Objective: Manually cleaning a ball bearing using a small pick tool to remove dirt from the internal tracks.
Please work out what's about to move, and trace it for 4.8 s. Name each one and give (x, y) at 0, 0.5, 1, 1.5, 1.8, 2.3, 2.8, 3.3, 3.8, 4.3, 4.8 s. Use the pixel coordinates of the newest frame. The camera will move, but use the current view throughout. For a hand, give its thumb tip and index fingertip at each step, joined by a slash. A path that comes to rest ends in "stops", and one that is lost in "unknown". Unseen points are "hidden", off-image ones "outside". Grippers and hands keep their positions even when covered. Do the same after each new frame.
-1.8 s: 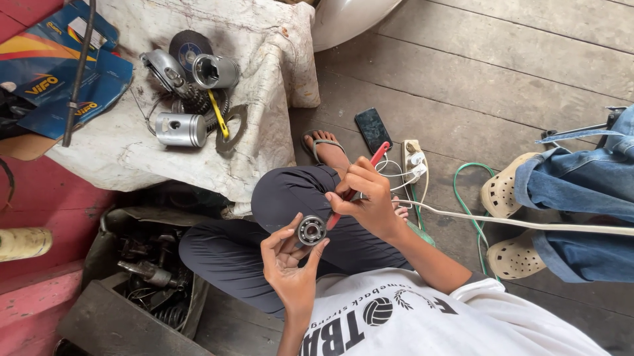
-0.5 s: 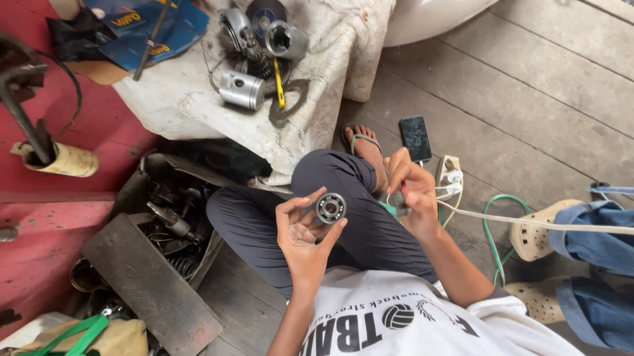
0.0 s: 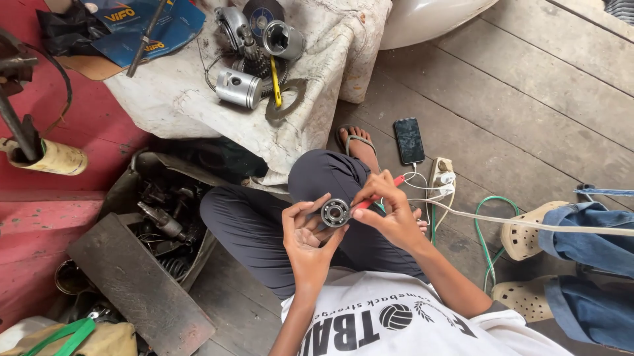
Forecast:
steel ball bearing: (335, 213) (336, 215) (320, 220) (344, 215) (362, 220) (362, 220) (358, 219) (364, 230) (344, 214) (339, 174) (359, 183)
red-handled cleaning tool: (376, 195) (375, 185) (359, 189) (372, 191) (392, 190) (402, 180) (394, 182) (422, 164) (404, 163) (409, 162) (414, 163)
left hand: (346, 225)/(311, 207) (348, 226)/(319, 210) (335, 232)/(303, 211) (354, 230)/(324, 205) (372, 241)/(344, 205) (369, 239)/(338, 205) (368, 238)/(335, 201) (370, 250)/(343, 213) (353, 234)/(307, 189) (357, 185)/(333, 163) (373, 194)/(363, 162)
right hand: (350, 214)/(350, 206) (335, 211)/(351, 198) (307, 219)/(331, 205) (336, 224)/(356, 221) (363, 221)/(377, 220) (368, 206)/(380, 205) (358, 211)/(368, 204) (388, 191)/(414, 162) (373, 193)/(380, 149) (365, 190)/(371, 160) (364, 188)/(377, 170)

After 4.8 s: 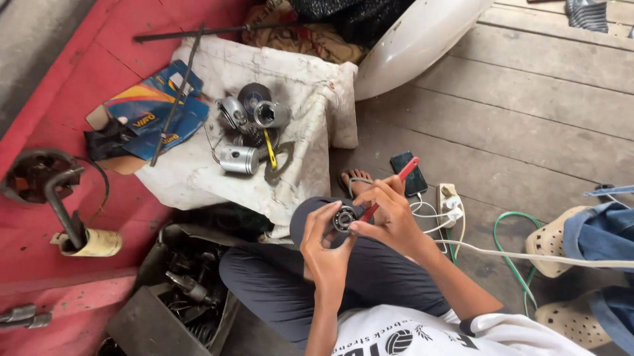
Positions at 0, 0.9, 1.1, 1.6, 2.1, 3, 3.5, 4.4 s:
steel ball bearing: (345, 219) (358, 224) (355, 225) (347, 229) (349, 232) (344, 236) stops
red-handled cleaning tool: (386, 193) (395, 204) (393, 205) (386, 205) (391, 204) (385, 206) (370, 213) (381, 210)
left hand: (361, 227)/(343, 200) (372, 243)/(325, 199) (369, 242)/(327, 199) (362, 251)/(322, 209) (364, 250)/(331, 217) (361, 252)/(333, 225) stops
right hand: (346, 223)/(355, 205) (353, 235)/(367, 211) (354, 229)/(370, 212) (349, 244)/(363, 223) (348, 242)/(361, 224) (347, 243)/(357, 230) (342, 249)/(351, 239) (343, 251)/(354, 237)

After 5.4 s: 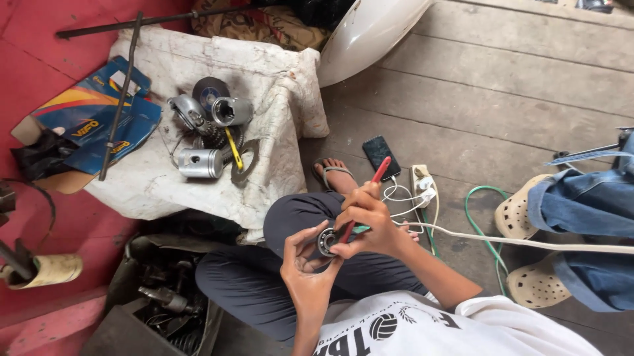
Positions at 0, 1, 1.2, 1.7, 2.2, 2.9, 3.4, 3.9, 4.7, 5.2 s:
steel ball bearing: (330, 241) (333, 247) (330, 247) (331, 248) (333, 244) (332, 246) (344, 245) (349, 249) (352, 244) (353, 244)
red-handled cleaning tool: (365, 202) (368, 206) (370, 204) (384, 205) (381, 203) (376, 210) (389, 206) (396, 207) (408, 209) (413, 202)
left hand: (346, 258)/(317, 231) (349, 259)/(317, 233) (347, 260)/(315, 236) (350, 249)/(320, 235) (350, 247)/(321, 233) (350, 250)/(320, 235) (357, 257)/(338, 229) (367, 262)/(335, 235) (370, 254)/(346, 231) (363, 255)/(349, 229)
right hand: (330, 247)/(340, 230) (342, 219)/(353, 211) (346, 211)/(355, 199) (352, 209)/(362, 205) (349, 208)/(354, 205) (346, 214)/(346, 211) (358, 220)/(361, 215) (360, 224)/(365, 216) (367, 221)/(374, 215) (374, 209)/(388, 202)

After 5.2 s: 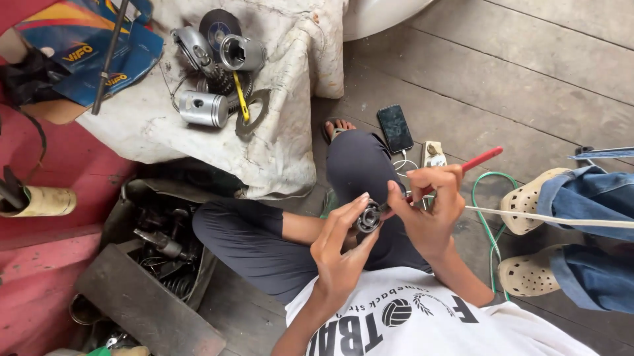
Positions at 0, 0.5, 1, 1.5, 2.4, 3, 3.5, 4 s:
steel ball bearing: (368, 217) (355, 214) (345, 212) (330, 202) (301, 173) (298, 189) (326, 198) (332, 198)
red-handled cleaning tool: (439, 181) (416, 179) (404, 179) outside (393, 161) (386, 154) (369, 152) (372, 154)
left hand: (376, 229)/(366, 200) (366, 224)/(351, 199) (362, 226)/(340, 198) (357, 210)/(322, 182) (328, 176)/(296, 161) (321, 201)/(293, 183) (345, 213)/(311, 183) (350, 211)/(322, 182)
right hand: (393, 184)/(412, 177) (375, 183)/(389, 175) (355, 194)/(367, 190) (478, 293)/(477, 265) (355, 177)/(361, 153) (350, 178)/(354, 166) (328, 183)/(333, 156) (332, 183)/(336, 160)

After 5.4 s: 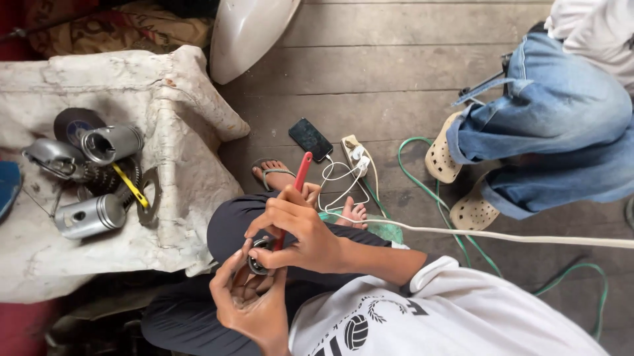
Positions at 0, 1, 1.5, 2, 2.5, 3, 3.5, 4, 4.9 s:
steel ball bearing: (262, 257) (266, 247) (276, 249) (268, 241) (268, 258) (252, 271) (260, 277) (263, 276) (270, 273)
red-handled cleaning tool: (290, 202) (274, 197) (299, 184) (279, 199) (260, 206) (272, 209) (280, 216) (259, 224) (277, 212)
left hand: (285, 262)/(239, 257) (287, 256)/(220, 247) (292, 257)/(229, 242) (294, 257)/(230, 244) (290, 264)/(244, 247) (274, 267)/(216, 262) (279, 270)/(221, 269) (279, 268)/(224, 263) (291, 279)/(249, 267)
right hand: (255, 250)/(251, 238) (350, 188)/(358, 192) (263, 220)/(267, 188) (260, 255)/(248, 223) (248, 252)/(250, 226) (241, 239)/(251, 194) (244, 244)/(259, 209) (223, 267)/(250, 254) (258, 245)/(271, 242)

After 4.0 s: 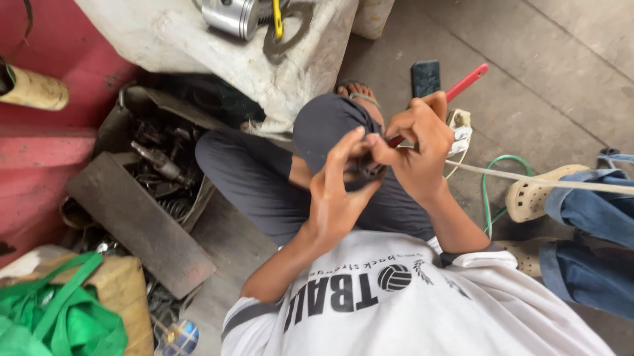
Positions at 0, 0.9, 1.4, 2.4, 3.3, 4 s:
steel ball bearing: (372, 166) (367, 169) (364, 170) (354, 164) stops
red-handled cleaning tool: (429, 113) (421, 120) (419, 118) (400, 134) (416, 145) (423, 124)
left hand: (382, 171)/(356, 128) (379, 189)/(355, 150) (375, 189)/(345, 154) (366, 185)/(335, 149) (365, 185)/(339, 139) (368, 187)/(348, 137)
right hand: (363, 129)/(387, 136) (375, 138)/(394, 143) (372, 135)/(391, 139) (352, 164)/(369, 167) (357, 154)/(374, 169) (370, 130)/(388, 143)

